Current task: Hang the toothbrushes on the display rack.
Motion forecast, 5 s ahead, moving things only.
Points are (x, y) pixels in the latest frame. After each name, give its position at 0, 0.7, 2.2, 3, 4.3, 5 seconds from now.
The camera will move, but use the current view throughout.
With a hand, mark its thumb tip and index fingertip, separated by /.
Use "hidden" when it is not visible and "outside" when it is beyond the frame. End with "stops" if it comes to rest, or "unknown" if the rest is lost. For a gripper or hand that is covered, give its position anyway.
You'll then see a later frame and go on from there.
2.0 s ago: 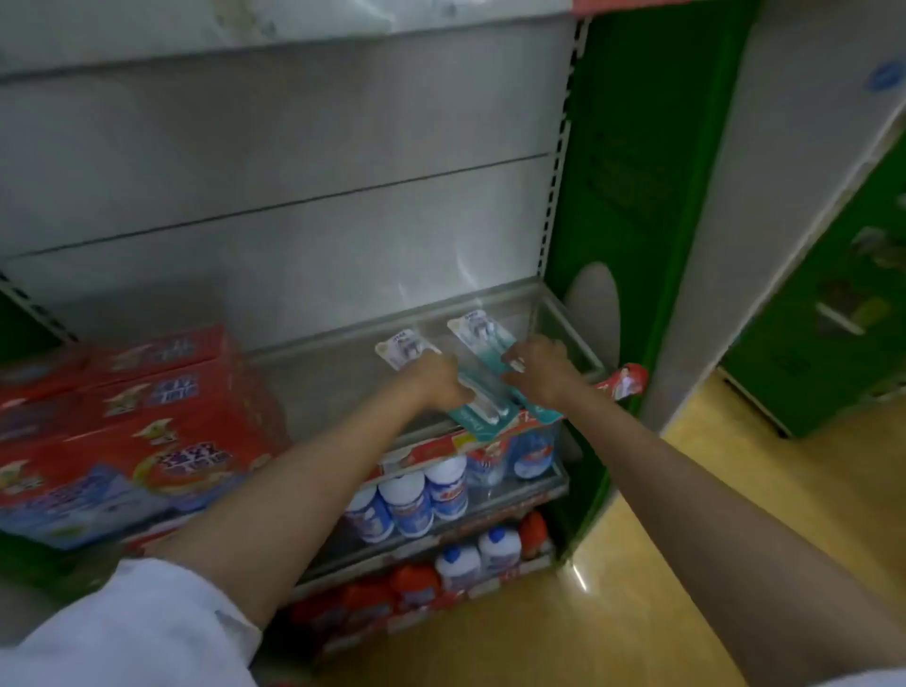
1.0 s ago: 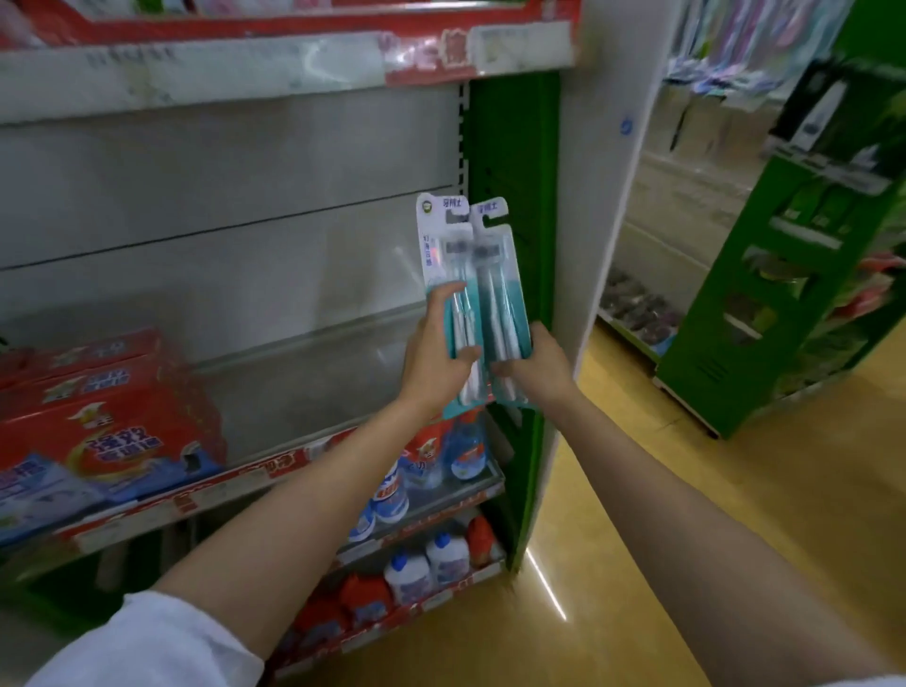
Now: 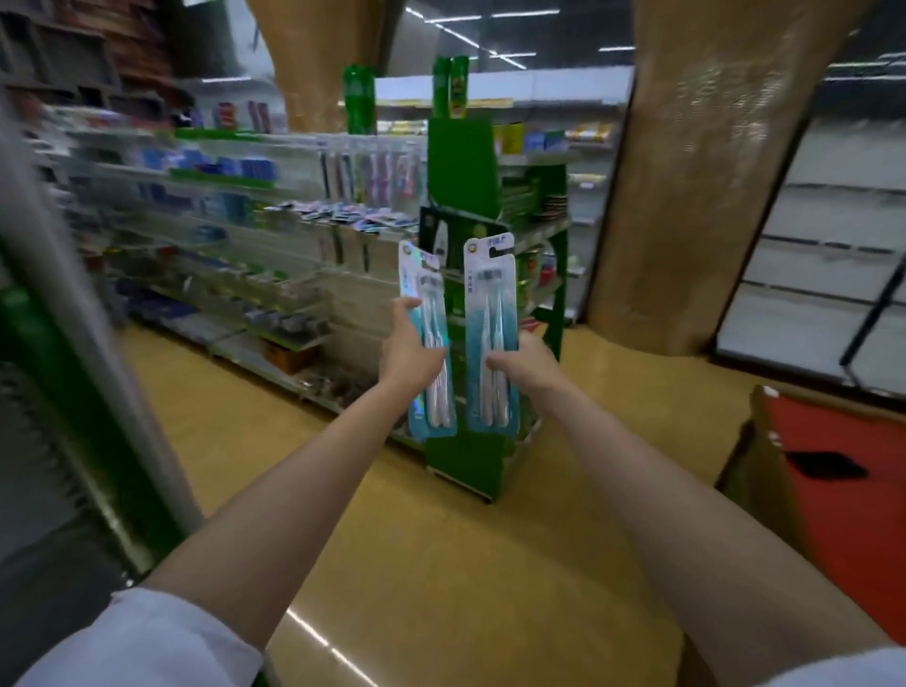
teal twin toothbrush pack: (428, 340) (501, 264) (290, 212) (232, 204) (208, 174) (251, 172)
teal twin toothbrush pack: (491, 334) (520, 270) (314, 217) (260, 213) (260, 198) (305, 200)
left hand: (439, 348)/(420, 305) (481, 292)/(441, 260) (292, 228)/(284, 222) (242, 221)/(235, 216) (249, 199)/(245, 194) (298, 198)/(299, 192)
right hand: (483, 361)/(485, 350) (512, 283)/(511, 276) (310, 221)/(312, 221) (259, 218)/(263, 217) (264, 202)/(281, 198) (308, 200)/(314, 201)

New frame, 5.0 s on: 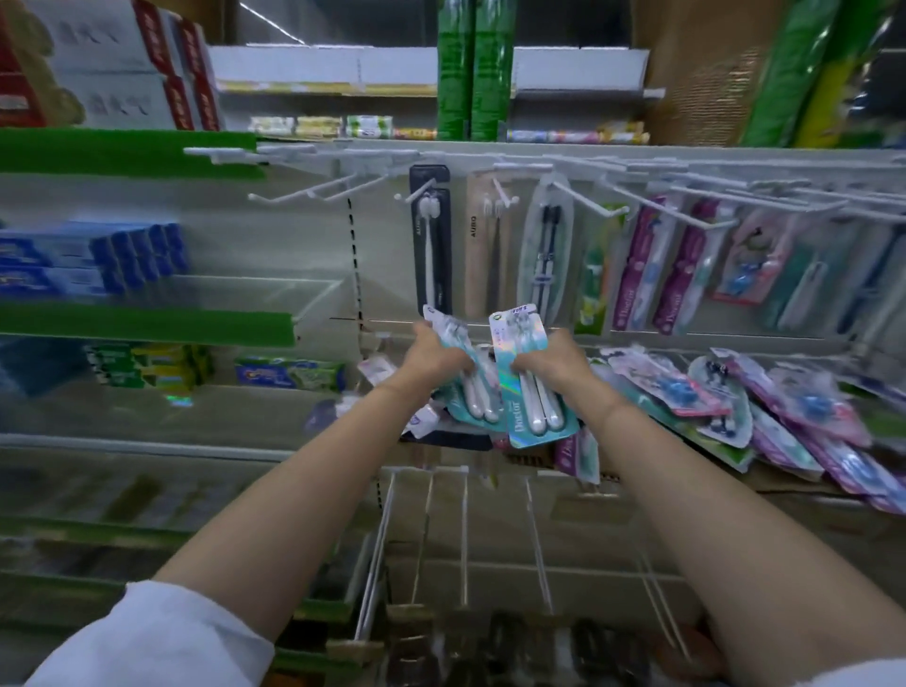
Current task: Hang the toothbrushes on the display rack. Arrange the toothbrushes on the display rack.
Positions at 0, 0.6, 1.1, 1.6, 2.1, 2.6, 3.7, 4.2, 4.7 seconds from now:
teal twin toothbrush pack: (466, 368) (447, 373) (476, 383) stops
teal twin toothbrush pack: (531, 375) (533, 392) (560, 393) stops
clear oval pack of two dark toothbrushes: hidden (376, 419) (376, 419) (376, 419) (393, 407) (357, 365) (292, 356) (259, 327) (247, 305)
slim white and pink toothbrush pack: (401, 397) (401, 397) (392, 398) (407, 394) (467, 376) (436, 365) (382, 347) (365, 334) (353, 334)
left hand: (469, 365)/(434, 332) (467, 336)/(437, 337) (357, 350)/(365, 357) (368, 370)/(369, 380) (422, 407)/(397, 404) (358, 347)/(363, 347) (289, 318)/(303, 323) (250, 306)/(265, 301) (243, 285)/(251, 283)
right hand: (512, 366)/(519, 359) (507, 357)/(523, 336) (370, 376)/(398, 382) (395, 387)/(423, 373) (453, 362)/(477, 344) (424, 364)/(430, 333) (361, 304)/(355, 317) (346, 318)/(356, 316) (322, 316)/(346, 313)

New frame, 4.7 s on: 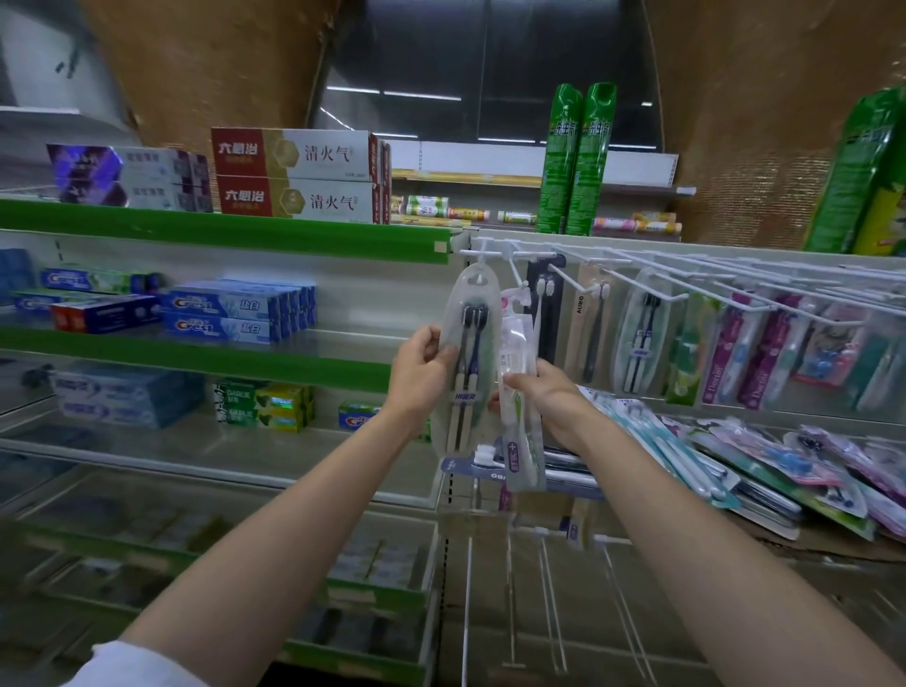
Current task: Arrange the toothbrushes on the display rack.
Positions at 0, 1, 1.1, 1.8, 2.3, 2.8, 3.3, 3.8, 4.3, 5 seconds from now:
teal twin toothbrush pack: (654, 442) (654, 442) (654, 442) (654, 442) (654, 442) (654, 442) (654, 433) (665, 418) (606, 380) (573, 346)
teal twin toothbrush pack: (689, 453) (689, 453) (689, 453) (689, 453) (689, 453) (689, 453) (677, 446) (690, 436) (657, 394) (636, 360)
clear oval pack of two dark toothbrushes: (466, 361) (465, 343) (471, 345) stops
slim white and pink toothbrush pack: (520, 390) (516, 352) (518, 352) (510, 341) stops
left hand: (451, 345)/(459, 344) (447, 327)/(450, 331) (451, 330)/(454, 335) (481, 417)/(479, 431) (484, 451)/(466, 456) (507, 441)/(479, 443) (637, 442)/(624, 446) (603, 448)/(622, 442) (548, 424)/(566, 407) (514, 396)/(527, 372)
right hand: (497, 374)/(504, 372) (504, 343)/(506, 344) (507, 344)/(506, 346) (558, 436)/(548, 436) (526, 470)/(545, 450) (556, 440)/(560, 430) (665, 442)/(680, 439) (672, 439)/(673, 440) (634, 400)/(646, 389) (617, 384)/(630, 366)

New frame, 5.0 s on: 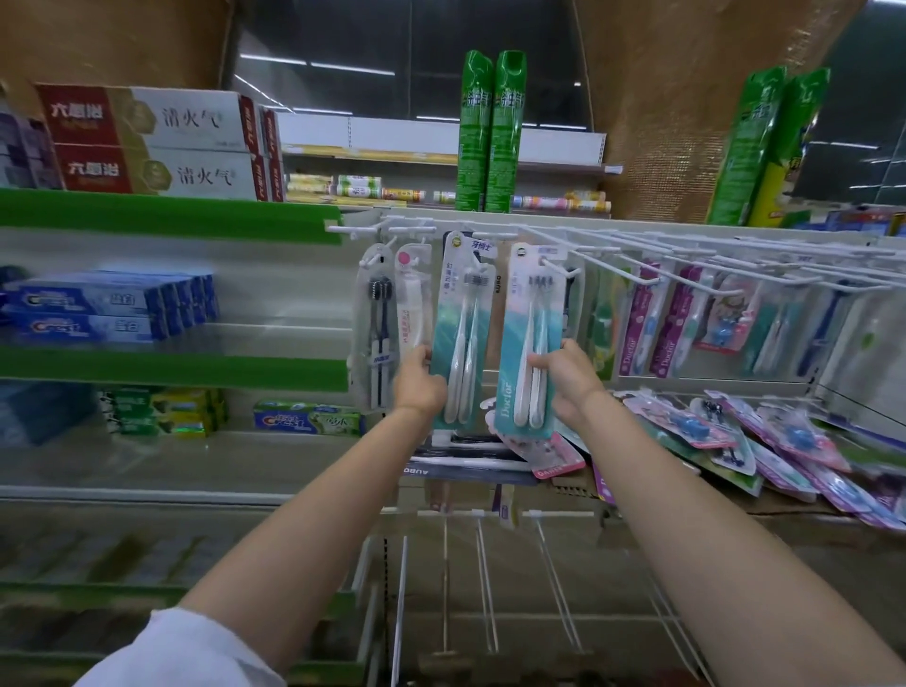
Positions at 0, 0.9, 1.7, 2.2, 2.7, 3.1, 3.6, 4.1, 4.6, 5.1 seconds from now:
black pack of two white toothbrushes: (467, 466) (467, 466) (456, 468) (400, 497) (361, 491) (387, 395) (389, 386) (400, 353) (410, 341) (410, 341)
pink children's toothbrush pack: (542, 446) (532, 439) (495, 449) (467, 473) (461, 472) (469, 406) (489, 353) (470, 331) stops
left hand: (424, 385)/(438, 357) (465, 435)/(463, 440) (412, 453)/(425, 440) (376, 473)/(401, 467) (373, 487)/(367, 459) (400, 400)/(387, 376) (388, 395)/(396, 373) (391, 374)/(402, 347) (404, 409)/(407, 397) (420, 420)/(437, 409)
right hand: (527, 364)/(542, 345) (520, 439)/(556, 450) (492, 458)/(502, 435) (443, 484)/(455, 476) (478, 492)/(481, 470) (481, 423)/(488, 412) (480, 382)/(503, 371) (476, 367)/(485, 354) (498, 418)/(501, 394) (521, 468)/(503, 439)

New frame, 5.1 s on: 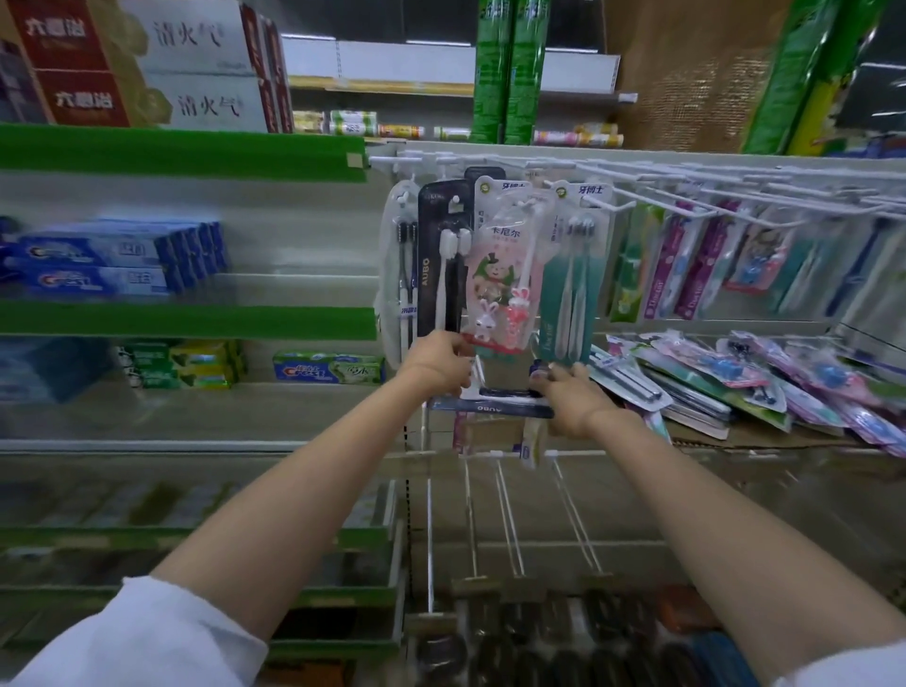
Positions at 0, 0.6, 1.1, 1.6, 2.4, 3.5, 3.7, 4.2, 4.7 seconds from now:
black pack of two white toothbrushes: (495, 404) (556, 410) (596, 422) (624, 386) (600, 347) (593, 296) (594, 289) (589, 277) (588, 268)
clear oval pack of two dark toothbrushes: (628, 378) (628, 378) (628, 378) (631, 371) (623, 347) (667, 302) (669, 301) (691, 321) (683, 324)
left hand: (456, 365)/(470, 354) (509, 389)/(489, 404) (562, 405)/(542, 395) (574, 351)/(589, 337) (580, 322)/(578, 309) (588, 283)/(597, 262) (586, 297)/(586, 264) (606, 315)/(596, 278) (630, 320)/(624, 305)
right hand: (554, 409)/(534, 381) (578, 399)/(548, 388) (595, 421)/(553, 394) (627, 394)/(618, 379) (633, 372)/(637, 351) (661, 360)/(673, 341) (661, 361)/(676, 339) (667, 381)/(684, 360) (661, 365)/(685, 353)

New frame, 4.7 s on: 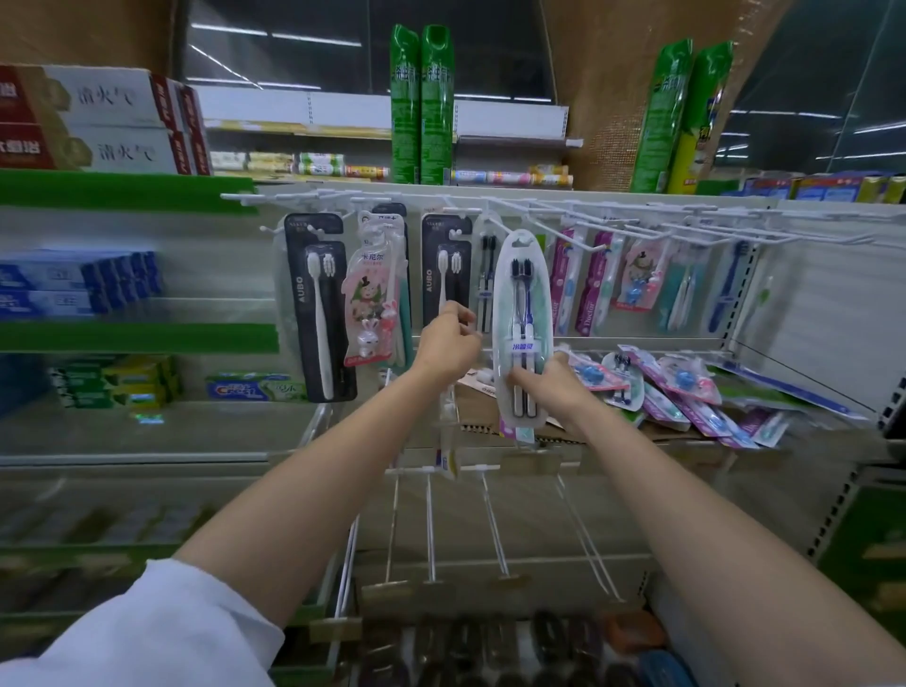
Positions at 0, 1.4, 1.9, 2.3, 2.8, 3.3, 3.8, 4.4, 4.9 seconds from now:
clear oval pack of two dark toothbrushes: (522, 333) (542, 299) (542, 299) (542, 299) (542, 299) (542, 299) (542, 299) hidden hidden
green toothbrush pack: hidden (584, 396) (580, 372) (565, 354) (547, 338) (530, 334) (500, 332) (523, 308) (523, 308)
pink children's toothbrush pack with blue figure: (592, 371) (601, 368) (611, 334) (606, 282) (582, 285) (574, 286) stops
purple and white toothbrush pack: (518, 416) (518, 416) (518, 416) (518, 416) (518, 416) (518, 416) (518, 416) (524, 418) (542, 401)
black pack of two white toothbrushes: hidden hidden hidden hidden (578, 395) (578, 395) (578, 395) (557, 389) (569, 395)
left hand: (471, 329)/(472, 318) (562, 367)/(553, 360) (575, 338)/(564, 345) (562, 315)/(565, 325) (552, 310)/(554, 307) (535, 297)/(540, 304) (507, 292)/(483, 295) (528, 377)/(521, 382) (545, 410)/(543, 387)
right hand: (508, 368)/(539, 360) (587, 378)/(589, 367) (596, 364)/(598, 342) (588, 336)/(613, 282) (553, 336)/(604, 280) (554, 342)/(583, 294) (560, 356)/(568, 339) (555, 405)/(569, 389) (556, 400)/(584, 370)

